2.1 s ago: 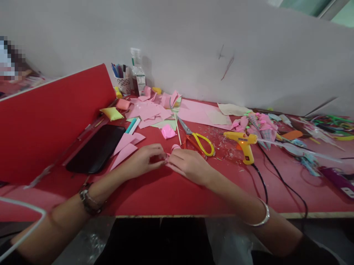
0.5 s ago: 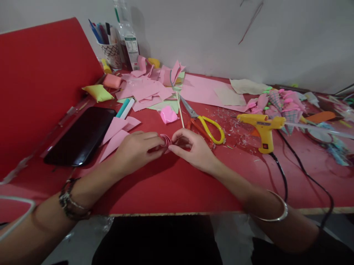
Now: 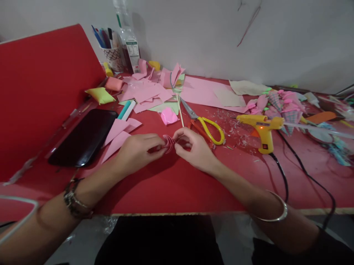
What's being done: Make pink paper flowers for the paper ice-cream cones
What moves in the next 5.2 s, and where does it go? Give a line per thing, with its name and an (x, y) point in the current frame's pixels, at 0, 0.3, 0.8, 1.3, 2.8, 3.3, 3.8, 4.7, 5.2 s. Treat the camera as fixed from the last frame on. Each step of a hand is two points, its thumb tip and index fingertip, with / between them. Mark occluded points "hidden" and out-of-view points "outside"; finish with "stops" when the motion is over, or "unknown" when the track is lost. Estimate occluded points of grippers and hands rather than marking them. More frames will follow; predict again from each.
curled pink paper petals: (168, 144) (169, 144) (167, 140) (166, 136) (161, 133) (160, 127) (161, 125) (162, 121) (163, 123)
curled pink paper petals: (178, 141) (180, 137) (185, 143) (185, 138) (180, 137) (181, 133) (190, 134) (189, 134) (200, 126)
left hand: (166, 146)/(161, 151) (165, 145)/(162, 150) (162, 141)/(159, 148) (162, 139)/(158, 144) (150, 137)/(152, 127) (159, 129)/(163, 120) (177, 142)/(180, 127) (180, 138)/(174, 147) (178, 141)/(172, 150)
right hand: (176, 146)/(175, 142) (179, 142)/(178, 143) (186, 139)/(186, 141) (195, 131)/(194, 133) (184, 136)/(184, 131) (184, 130)/(183, 132) (190, 130)/(191, 132) (192, 128)/(195, 133) (204, 119)/(203, 122)

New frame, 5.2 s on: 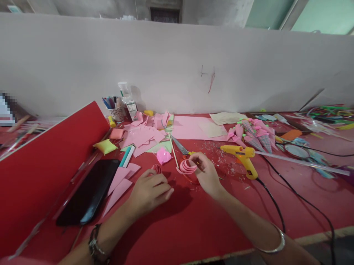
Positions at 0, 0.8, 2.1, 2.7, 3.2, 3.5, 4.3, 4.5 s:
curled pink paper petals: (157, 169) (157, 173) (154, 173) (153, 172) (157, 174) (157, 174) (163, 164) (167, 170)
curled pink paper petals: (186, 167) (181, 172) (161, 160) (163, 169) (167, 164) (172, 165) (174, 163) (174, 163)
left hand: (170, 185)/(167, 193) (149, 162)/(154, 157) (142, 166)/(147, 167) (145, 167)/(150, 167) (146, 174)/(152, 173) (153, 180)/(151, 177) (153, 172)/(155, 175) (155, 176)/(159, 178)
right hand: (189, 161)/(189, 163) (186, 167)/(187, 169) (164, 163)/(154, 162) (162, 176)/(158, 177) (166, 168)/(160, 167) (180, 170)/(175, 171) (244, 167)/(248, 168) unknown

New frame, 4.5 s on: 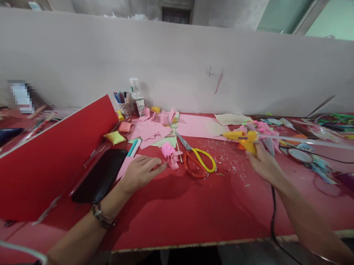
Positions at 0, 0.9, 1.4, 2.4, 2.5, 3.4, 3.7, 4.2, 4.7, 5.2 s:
yellow hot glue gun: (238, 152) (208, 152) (204, 156) stops

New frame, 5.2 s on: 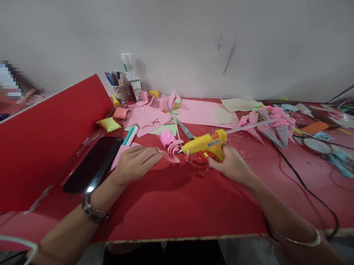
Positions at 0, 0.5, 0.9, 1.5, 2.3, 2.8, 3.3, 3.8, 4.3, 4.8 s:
curled pink paper petals: (173, 152) (173, 153) (174, 153) (171, 154) (161, 139) (147, 132) (146, 133) (150, 134) (156, 140) (157, 142)
curled pink paper petals: (179, 144) (179, 144) (179, 144) (179, 144) (179, 144) (179, 144) (178, 139) (179, 140) (173, 149) (172, 159)
yellow hot glue gun: (209, 144) (207, 145) (205, 146) (217, 137) (239, 133) stops
left hand: (159, 155)/(161, 158) (160, 156)/(161, 158) (160, 156)/(163, 161) (161, 157)/(160, 162) (150, 144)/(152, 151) (139, 136)/(143, 146) (140, 139)/(143, 146) (143, 140)/(146, 148) (147, 143)/(149, 152) (150, 145)/(152, 153)
right hand: (208, 158)/(213, 158) (208, 158)/(212, 159) (207, 157)/(208, 158) (213, 147)/(217, 146) (239, 143)/(237, 141) (196, 145)/(190, 143) (180, 139)/(175, 141) (181, 140)/(177, 142) (176, 149)/(173, 150) (172, 160)/(175, 163)

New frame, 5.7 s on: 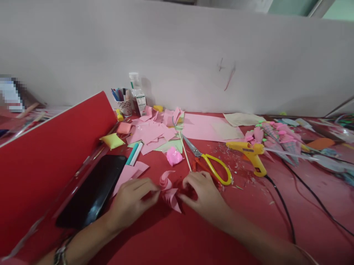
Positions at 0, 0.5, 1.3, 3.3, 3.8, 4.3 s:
curled pink paper petals: (166, 180) (156, 173) (162, 185) (169, 193) (171, 192) hidden
curled pink paper petals: (173, 199) (168, 200) (181, 184) (177, 194) (178, 192) (176, 195)
left hand: (157, 187)/(157, 195) (149, 182)/(150, 189) (159, 193)/(153, 198) (163, 202)/(159, 206) (164, 200)/(158, 203) unknown
right hand: (180, 193)/(184, 191) (171, 194)/(162, 192) (190, 185)/(193, 192) (180, 199)/(186, 210) (184, 201)/(189, 213) (180, 195)/(182, 195)

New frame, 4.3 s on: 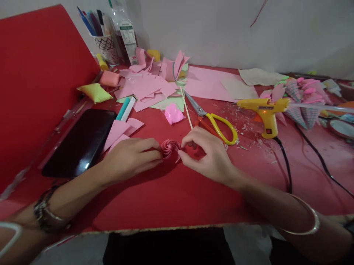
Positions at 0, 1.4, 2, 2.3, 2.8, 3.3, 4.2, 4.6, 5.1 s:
curled pink paper petals: hidden (170, 149) (171, 149) (170, 149) (173, 158) (172, 161) (168, 167) stops
curled pink paper petals: (175, 150) (176, 149) (178, 150) (178, 152) (182, 158) (181, 160) (176, 161) stops
right hand: (181, 150)/(183, 151) (181, 159)/(182, 165) (179, 163)/(186, 171) (184, 155)/(178, 133) (181, 167)/(168, 149) (175, 174)/(171, 158) (174, 163)/(172, 160) stops

